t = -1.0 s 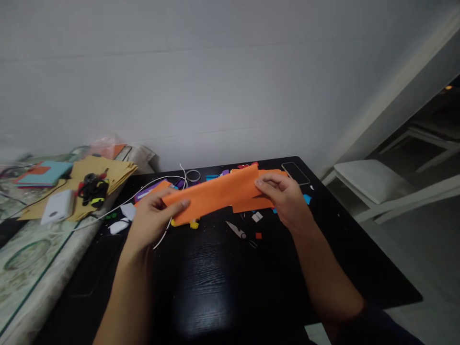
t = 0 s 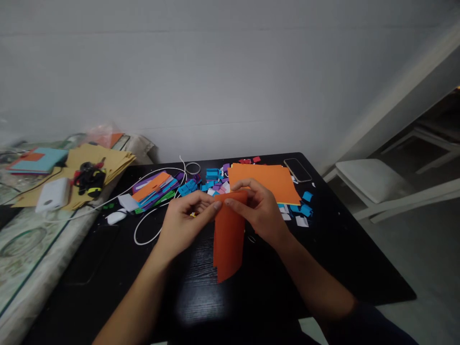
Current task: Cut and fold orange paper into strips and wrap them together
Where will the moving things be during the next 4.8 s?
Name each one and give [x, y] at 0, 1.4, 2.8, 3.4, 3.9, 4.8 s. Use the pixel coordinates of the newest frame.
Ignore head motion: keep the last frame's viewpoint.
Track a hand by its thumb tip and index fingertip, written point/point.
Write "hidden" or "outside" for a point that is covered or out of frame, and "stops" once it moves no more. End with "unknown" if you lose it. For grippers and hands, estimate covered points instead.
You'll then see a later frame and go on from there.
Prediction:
folded orange paper strip: [229, 235] [241, 249] [244, 248] [239, 239] [234, 231] [235, 236]
left hand: [221, 204]/[219, 208] [221, 215]/[220, 206] [219, 218]/[219, 211] [218, 206]/[215, 215] [212, 201]/[210, 211] [215, 199]/[212, 202]
right hand: [225, 201]/[232, 192] [222, 211]/[227, 203] [221, 215]/[227, 201] [225, 208]/[228, 199] [234, 191]/[234, 196] [222, 206]/[222, 210]

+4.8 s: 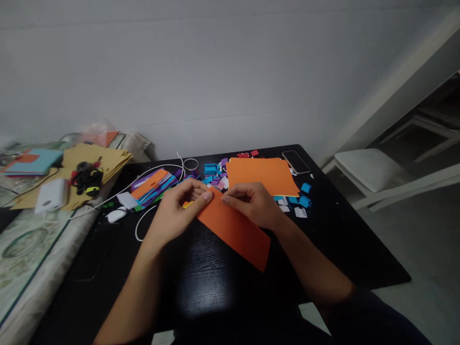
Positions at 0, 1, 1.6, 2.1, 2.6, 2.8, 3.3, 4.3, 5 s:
folded orange paper strip: [234, 228] [215, 226] [212, 216] [214, 217] [214, 220] [216, 222] [223, 226] [225, 257] [218, 259]
left hand: [213, 193]/[210, 196] [225, 202]/[221, 207] [217, 191]/[215, 193] [218, 191]/[214, 195] [206, 186]/[207, 188] [208, 188]/[208, 192] [227, 204]/[224, 212] [217, 261]/[223, 252] [217, 271]/[223, 258]
right hand: [219, 199]/[220, 204] [225, 200]/[228, 201] [225, 198]/[230, 194] [225, 198]/[229, 193] [228, 192]/[231, 191] [230, 190]/[233, 189] [233, 187]/[235, 192] [241, 260]/[233, 259] [230, 271]/[219, 257]

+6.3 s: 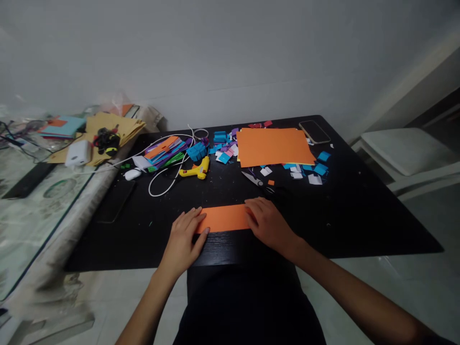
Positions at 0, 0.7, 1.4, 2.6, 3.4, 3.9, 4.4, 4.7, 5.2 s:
right hand: [248, 213]/[241, 207] [245, 205]/[241, 208] [242, 197]/[241, 202] [242, 200]/[244, 201] [246, 201]/[244, 202] [242, 202]/[243, 202] [239, 202]/[242, 201] [242, 200]/[243, 201] [241, 199]/[238, 196]

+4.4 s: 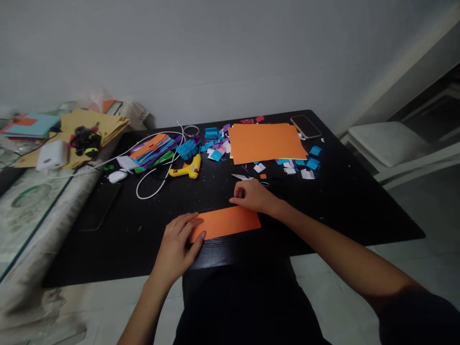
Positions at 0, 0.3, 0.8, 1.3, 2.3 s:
folded orange paper strip: [223, 222] [223, 222] [224, 223] [223, 222] [224, 244]
left hand: [202, 233]/[204, 222] [202, 233]/[204, 222] [202, 233]/[204, 223] [202, 233]/[204, 222] [212, 247]/[208, 229]
right hand: [233, 200]/[236, 200] [236, 198]/[237, 199] [236, 197]/[232, 195] [231, 198]/[231, 200] [239, 213]/[234, 198]

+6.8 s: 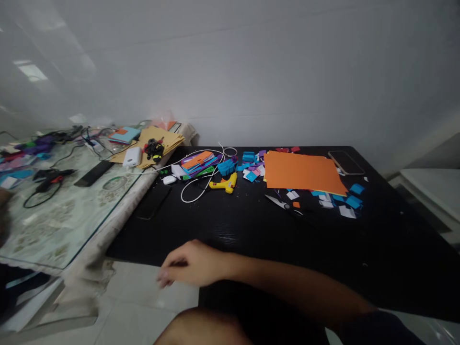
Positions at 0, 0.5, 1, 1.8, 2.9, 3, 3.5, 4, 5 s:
folded orange paper strip: hidden [247, 240] [254, 231] [253, 231] [253, 232] [253, 232] [254, 238] stops
right hand: [157, 280]/[156, 288] [273, 239]/[262, 228] [266, 242]/[257, 243] [260, 238]/[254, 226] [267, 217]/[267, 220] [274, 217]/[274, 220] [275, 233]/[269, 233] [269, 245]/[261, 237] [274, 240]/[267, 233]

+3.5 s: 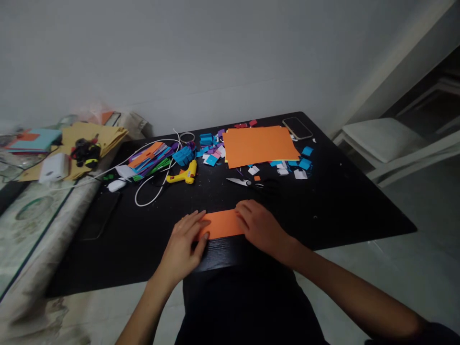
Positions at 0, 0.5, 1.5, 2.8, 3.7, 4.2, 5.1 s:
black-handled scissors: [247, 183] [247, 183] [247, 183] [229, 200] [225, 207] stops
left hand: [208, 232]/[213, 223] [223, 210]/[219, 217] [182, 214]/[177, 222] [216, 184]/[215, 193] [210, 186]/[214, 188] [207, 186]/[214, 189] [207, 184]/[214, 186]
right hand: [240, 213]/[236, 215] [236, 226]/[229, 220] [240, 220]/[233, 216] [228, 217]/[233, 208] [226, 227]/[227, 218] stops

